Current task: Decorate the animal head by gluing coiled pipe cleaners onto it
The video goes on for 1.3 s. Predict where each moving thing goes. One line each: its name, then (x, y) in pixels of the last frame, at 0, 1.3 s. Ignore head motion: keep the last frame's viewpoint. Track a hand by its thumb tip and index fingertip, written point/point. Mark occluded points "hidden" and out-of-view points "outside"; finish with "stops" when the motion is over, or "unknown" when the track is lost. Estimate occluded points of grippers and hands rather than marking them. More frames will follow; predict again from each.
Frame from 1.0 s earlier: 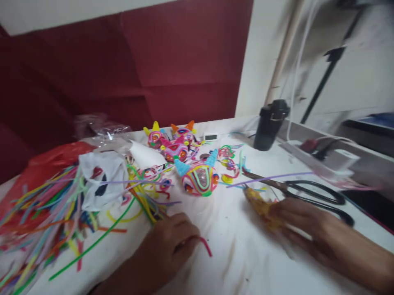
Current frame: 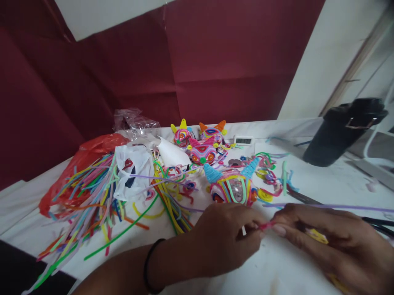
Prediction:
short pink pipe cleaner: (265, 225) (234, 175)
left hand: (259, 235)/(266, 235) (223, 178)/(224, 181)
right hand: (275, 230)/(276, 240) (243, 177)/(248, 183)

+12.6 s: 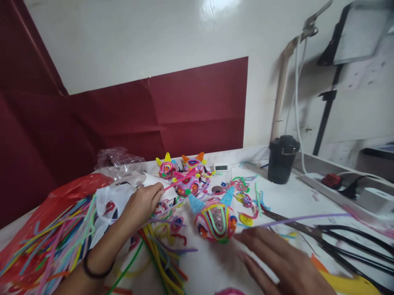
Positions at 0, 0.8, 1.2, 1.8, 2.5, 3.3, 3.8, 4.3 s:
long pink pipe cleaner: (174, 184) (277, 264) (317, 244) (268, 203) (260, 199) (261, 195) (267, 199) (266, 213)
left hand: (162, 191)/(161, 196) outside (209, 230)/(213, 239) (203, 206)/(207, 209) (206, 210)/(212, 209) stops
right hand: (247, 256)/(230, 241) (287, 245)/(286, 256) (259, 196)/(258, 208) (223, 202)/(221, 209) (225, 203)/(221, 213) (226, 203)/(221, 206) (228, 200)/(224, 205) (271, 203)/(267, 210)

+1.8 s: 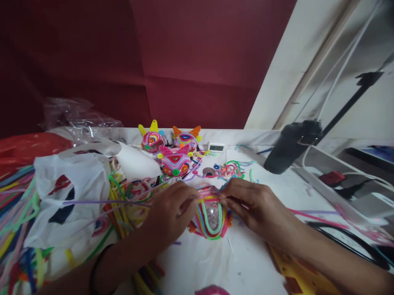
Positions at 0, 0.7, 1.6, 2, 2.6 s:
long pink pipe cleaner: (294, 212) (280, 203) (282, 196) (291, 205) (269, 211)
left hand: (194, 199)/(198, 201) (198, 205)/(205, 202) stops
right hand: (223, 196)/(219, 205) (225, 198)/(218, 210) (226, 197)/(218, 200) (231, 195)/(224, 200) (278, 201)/(271, 207)

